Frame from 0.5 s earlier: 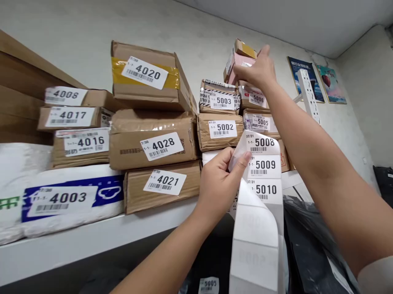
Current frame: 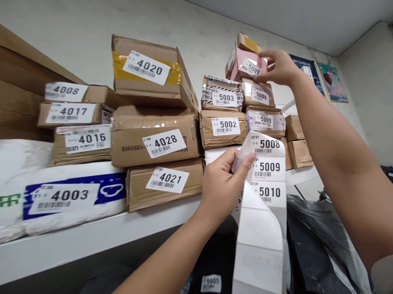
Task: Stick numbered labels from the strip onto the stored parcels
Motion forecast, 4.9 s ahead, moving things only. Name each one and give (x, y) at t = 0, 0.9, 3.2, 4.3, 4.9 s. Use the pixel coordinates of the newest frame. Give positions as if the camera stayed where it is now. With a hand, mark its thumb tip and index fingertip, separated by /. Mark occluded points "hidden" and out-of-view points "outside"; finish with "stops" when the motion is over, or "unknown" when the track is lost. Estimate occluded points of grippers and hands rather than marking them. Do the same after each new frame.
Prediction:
strip of numbered labels: (263, 204) (263, 208) (251, 231) (335, 288) (328, 223)
white label 5008: (269, 145) (260, 137) (249, 42) stops
white label 5009: (269, 168) (263, 160) (266, 212) (312, 192) (306, 151)
white label 5010: (270, 194) (264, 184) (252, 234) (327, 217) (318, 177)
left hand: (253, 156)/(240, 176) (261, 147)/(258, 150) (234, 179)/(235, 188) (323, 214)/(315, 224) (313, 181)/(314, 188)
right hand: (255, 83)/(255, 62) (262, 146)/(264, 137) (261, 72)/(252, 106) (322, 183)/(324, 185) (314, 157)/(309, 154)

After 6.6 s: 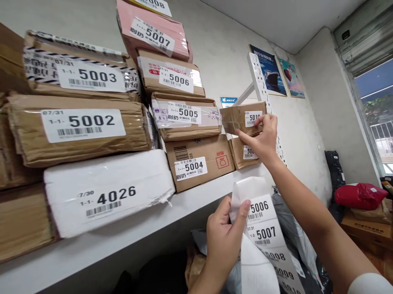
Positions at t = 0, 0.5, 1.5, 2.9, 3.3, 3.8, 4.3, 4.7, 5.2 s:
strip of numbered labels: (261, 233) (261, 233) outside outside outside outside outside outside outside
small brown cardboard box: (244, 119) (265, 132) (222, 133) hidden hidden hidden hidden hidden hidden
white label 5010: (253, 119) (245, 123) (225, 133) hidden hidden hidden hidden hidden hidden
left hand: (246, 202)/(243, 215) (248, 205)/(244, 218) outside outside outside outside outside outside outside
right hand: (239, 132)/(255, 127) (254, 155)/(269, 162) outside/(237, 243) outside outside outside outside outside outside

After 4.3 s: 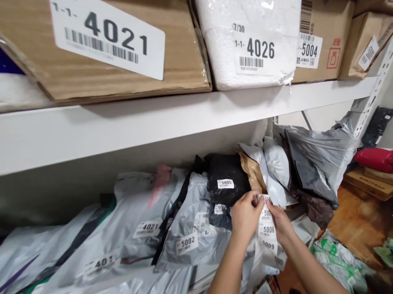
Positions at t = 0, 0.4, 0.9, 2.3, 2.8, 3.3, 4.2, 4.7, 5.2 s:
strip of numbered labels: (266, 235) (260, 233) (262, 233) (274, 243) (271, 239) (269, 239) (326, 201) (330, 199) (307, 199)
dark brown mailer bag: (317, 209) (317, 209) (317, 209) (317, 209) (317, 209) (317, 209) (327, 162) (326, 173) (319, 191)
dark grey mailer bag: (310, 170) (310, 170) (310, 170) (310, 170) (310, 170) (310, 170) (326, 145) (321, 152) (312, 161)
left hand: (260, 199)/(260, 198) (252, 202)/(253, 202) (252, 201)/(254, 202) (250, 195)/(254, 192) (266, 199)/(274, 198) (270, 202)/(273, 200) (259, 181)/(262, 185) unknown
right hand: (264, 202)/(261, 206) (257, 204)/(254, 209) (258, 204)/(256, 211) (292, 213)/(296, 215) (280, 191)/(279, 199) (279, 197)/(284, 207) (341, 176)/(339, 187) (339, 186)/(334, 196) (311, 181)/(311, 195)

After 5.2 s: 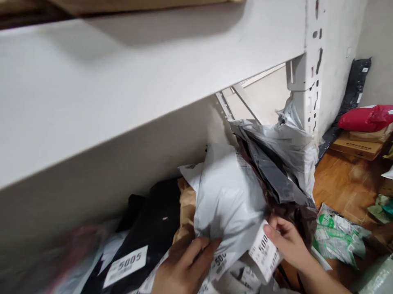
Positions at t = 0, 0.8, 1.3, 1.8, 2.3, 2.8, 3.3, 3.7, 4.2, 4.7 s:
strip of numbered labels: (264, 257) outside outside outside outside outside outside outside outside outside
left hand: (202, 251)/(218, 242) (204, 260)/(216, 248) (195, 256)/(214, 238) (199, 244)/(216, 231) (220, 259)/(227, 247) (257, 266)/(256, 269) (255, 255)/(259, 254) (258, 254)/(263, 250) (249, 249)/(259, 243) unknown
right hand: (265, 227)/(274, 239) (226, 244)/(245, 253) (212, 246)/(227, 245) (220, 244)/(238, 246) outside/(295, 281) (282, 253)/(275, 246) (264, 267)/(261, 255) (270, 256)/(268, 263) (283, 293)/(281, 288) outside

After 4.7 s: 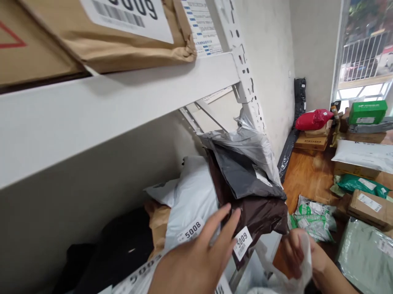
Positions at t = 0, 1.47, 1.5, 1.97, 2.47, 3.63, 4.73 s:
strip of numbered labels: (282, 274) (240, 238) (240, 239) (237, 238) (238, 240) outside outside
right hand: (304, 267)/(297, 259) (242, 207)/(240, 215) (242, 207)/(239, 215) (242, 207)/(238, 214) (241, 214)/(245, 218) outside outside

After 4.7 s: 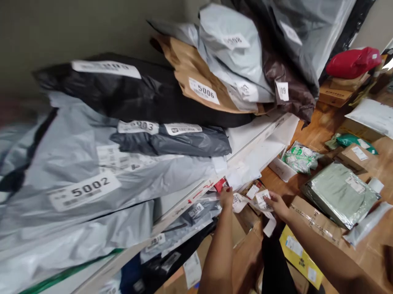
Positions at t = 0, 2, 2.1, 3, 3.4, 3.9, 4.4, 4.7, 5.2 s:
strip of numbered labels: (255, 203) (245, 199) (248, 199) outside outside outside outside outside (336, 269)
left hand: (233, 186)/(230, 186) (231, 184)/(230, 187) (235, 184)/(230, 187) outside unknown

